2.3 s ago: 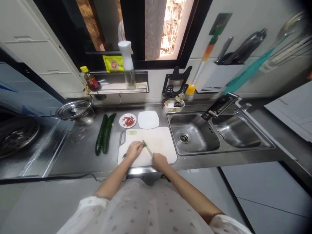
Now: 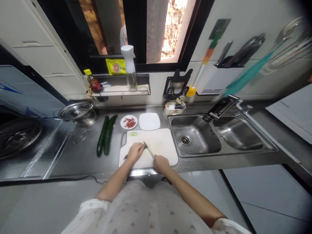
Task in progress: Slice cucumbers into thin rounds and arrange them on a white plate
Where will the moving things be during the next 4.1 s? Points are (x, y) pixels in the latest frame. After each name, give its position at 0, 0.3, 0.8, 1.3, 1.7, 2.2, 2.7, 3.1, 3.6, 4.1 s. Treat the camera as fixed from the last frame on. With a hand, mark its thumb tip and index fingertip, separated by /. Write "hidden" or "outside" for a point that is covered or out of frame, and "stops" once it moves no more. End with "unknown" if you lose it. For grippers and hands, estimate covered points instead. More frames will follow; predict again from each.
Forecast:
cleaver with black handle: (150, 151) (150, 151) (146, 145) (150, 150) (156, 147) (158, 146) (159, 149) (160, 151) stops
thin cucumber slice: hidden hidden hidden hidden (150, 142) (152, 142) (150, 145) (147, 142) (138, 136) (138, 134)
left hand: (143, 147)/(145, 146) (143, 147)/(145, 147) (143, 147)/(146, 146) (143, 147)/(145, 146) (140, 145)/(141, 143) (137, 136)/(138, 134) (151, 146)/(151, 144) (146, 142)/(145, 143) (138, 136)/(137, 137) (135, 134)/(136, 133)
right hand: (156, 160)/(155, 160) (156, 161)/(156, 161) (152, 152)/(151, 152) (156, 157)/(155, 157) (163, 153)/(162, 154) (167, 149)/(164, 143) (167, 149)/(163, 144) (169, 153)/(165, 148) (171, 155)/(167, 149) (170, 156)/(167, 149)

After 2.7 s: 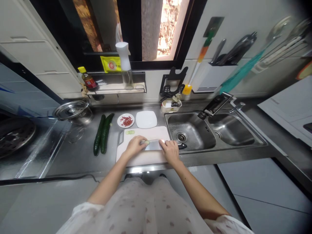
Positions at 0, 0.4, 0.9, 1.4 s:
thin cucumber slice: (147, 142) (144, 140) (135, 134) (135, 132)
left hand: (147, 143)/(147, 141) (143, 139)/(141, 141) (135, 134)/(134, 134) (132, 132)/(133, 131)
right hand: (163, 146)/(160, 141) (166, 150)/(162, 145) (167, 152)/(164, 146) (167, 153)/(163, 146)

